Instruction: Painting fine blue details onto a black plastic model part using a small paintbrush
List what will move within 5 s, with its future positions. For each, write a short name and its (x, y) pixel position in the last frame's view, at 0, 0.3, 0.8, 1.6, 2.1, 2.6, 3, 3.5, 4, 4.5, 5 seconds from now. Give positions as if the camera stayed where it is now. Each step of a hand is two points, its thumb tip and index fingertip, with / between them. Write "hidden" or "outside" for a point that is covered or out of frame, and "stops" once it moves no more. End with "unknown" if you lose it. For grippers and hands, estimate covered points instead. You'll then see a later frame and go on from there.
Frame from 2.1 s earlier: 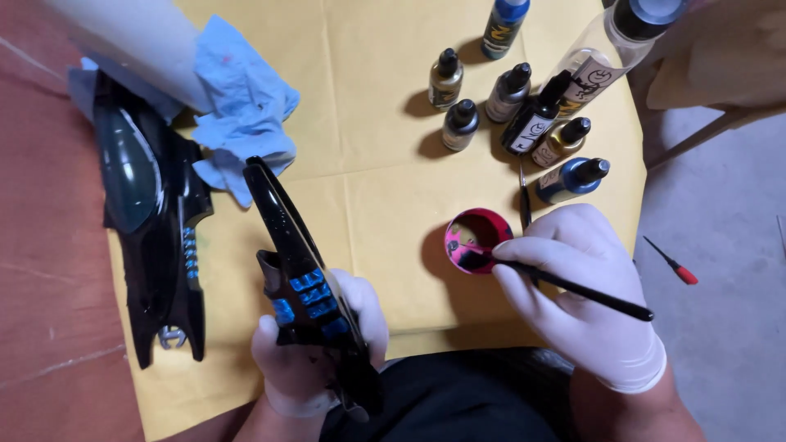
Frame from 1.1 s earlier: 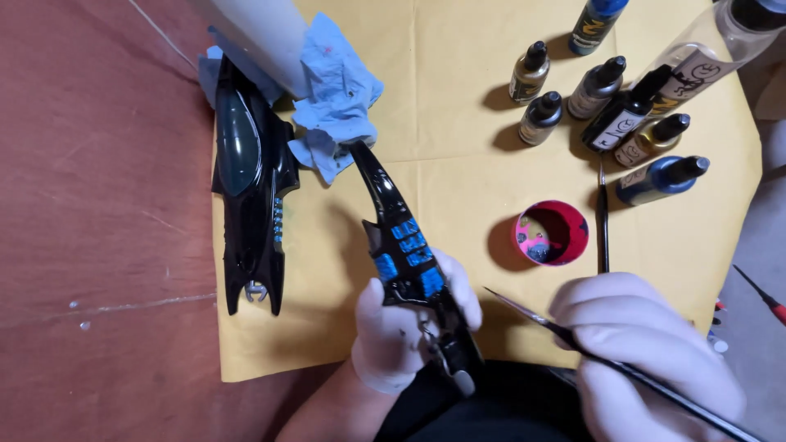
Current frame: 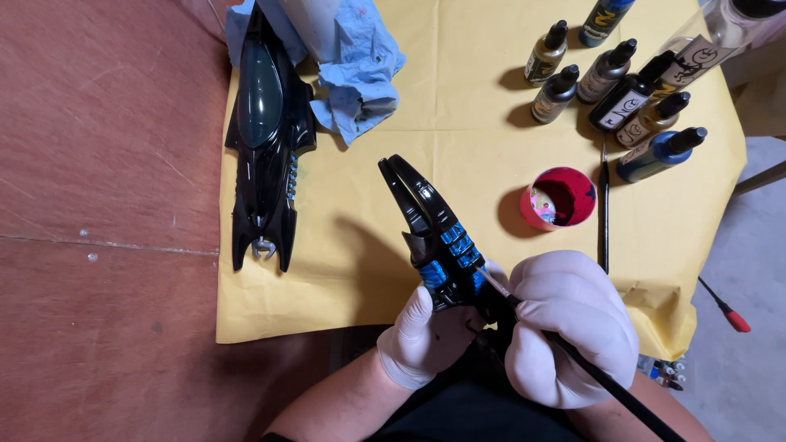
black pronged model part with blue details: (452, 268) (453, 270) (451, 272) (452, 273) (453, 274) (453, 274) (453, 266) (417, 217) (424, 199) (422, 203) (459, 286)
fine paintbrush with black handle: (580, 359) (576, 357) (576, 358) (577, 358) (578, 358) (579, 359) (667, 344) (682, 239) (631, 230) (624, 225) (655, 275)
left hand: (423, 290)/(494, 268) (423, 290)/(494, 270) (422, 290)/(492, 267) (422, 291)/(492, 268) (423, 292)/(491, 266) (425, 293)/(496, 273) (418, 285)/(501, 281) (384, 206)/(449, 253) (388, 179)/(447, 227) (385, 181)/(446, 226) (415, 252)/(470, 325)
right hand: (529, 313)/(530, 309) (523, 311)/(525, 306) (522, 305)/(522, 304) (521, 310)/(523, 306) (524, 313)/(526, 308) (526, 313)/(528, 307) (616, 319)/(623, 308) (606, 225)/(602, 216) (575, 216)/(568, 197) (577, 218)/(569, 199) (648, 297)/(657, 277)

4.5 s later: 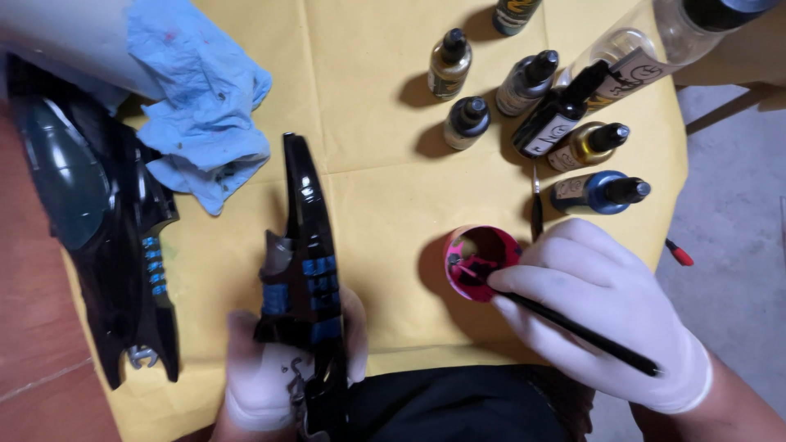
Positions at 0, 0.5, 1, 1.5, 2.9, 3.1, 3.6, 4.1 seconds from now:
black pronged model part with blue details: (308, 313) (380, 385) outside outside outside outside stops
fine paintbrush with black handle: (560, 320) (595, 426) outside outside outside outside stops
left hand: (238, 319)/(352, 320) (323, 348)/(397, 430) (359, 421)/outside (366, 426)/outside (367, 428)/outside (367, 429)/outside (367, 436)/outside (368, 431)/outside
right hand: (504, 307)/(494, 280) outside/(597, 429) outside outside outside outside outside outside

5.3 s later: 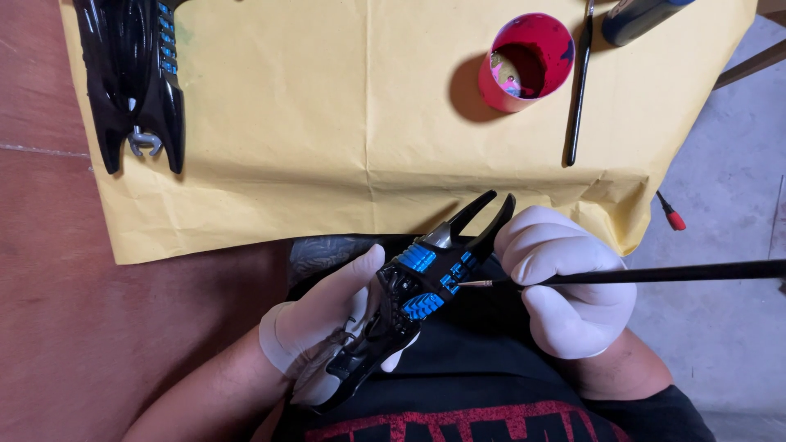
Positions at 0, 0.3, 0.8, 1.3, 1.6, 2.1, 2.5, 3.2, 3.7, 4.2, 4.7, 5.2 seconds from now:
black pronged model part with blue details: (413, 291) (413, 290) (414, 291) (413, 292) (413, 292) (413, 291) (407, 281) (361, 214) (330, 180) (249, 101) (219, 82) (345, 25)
fine paintbrush with black handle: (620, 276) (619, 277) (620, 282) (619, 280) (619, 282) (619, 279) (627, 248) (641, 301) (619, 248) (579, 241) (569, 243) (582, 275)
left hand: (382, 247)/(411, 342) (380, 246)/(415, 338) (381, 247)/(413, 339) (379, 248)/(425, 327) (380, 249)/(424, 336) (380, 247)/(415, 339) (373, 243)/(408, 334) (308, 205)/(398, 249) (271, 192)/(356, 185) (295, 146)/(192, 148) (263, 136)/(139, 127) outside/(332, 28)
right hand: (529, 287)/(520, 275) (524, 283)/(518, 276) (527, 285)/(519, 277) (528, 285)/(522, 278) (525, 288)/(520, 277) (527, 284)/(522, 276) (588, 267)/(583, 249) (559, 290)/(557, 272) (557, 235)/(558, 223) (542, 235)/(547, 223) (532, 239)/(537, 229) (531, 266)/(528, 251)

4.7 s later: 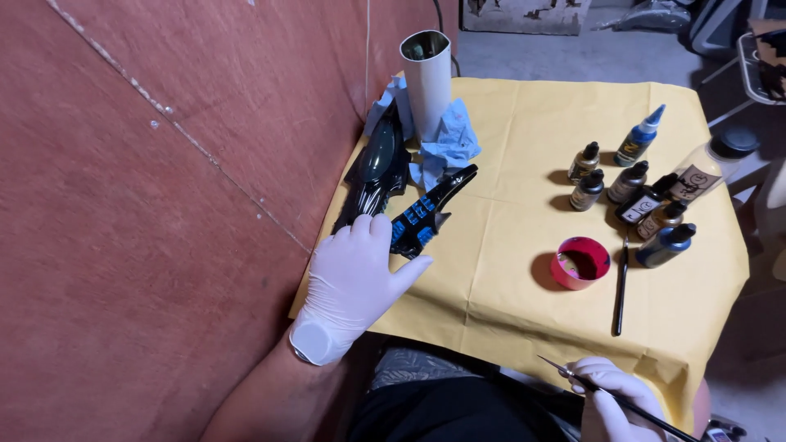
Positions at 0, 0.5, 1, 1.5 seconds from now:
black pronged model part with blue details: (407, 233) (478, 223) stops
fine paintbrush with black handle: (624, 401) (632, 421) (679, 403) (663, 383)
left hand: (429, 260)/(380, 241) (495, 203)/(477, 222) (510, 212)/(469, 220) (440, 162)/(452, 142)
right hand: (592, 391)/(596, 382) (587, 401)/(585, 388) (658, 394)/(656, 371) (642, 377)/(647, 362)

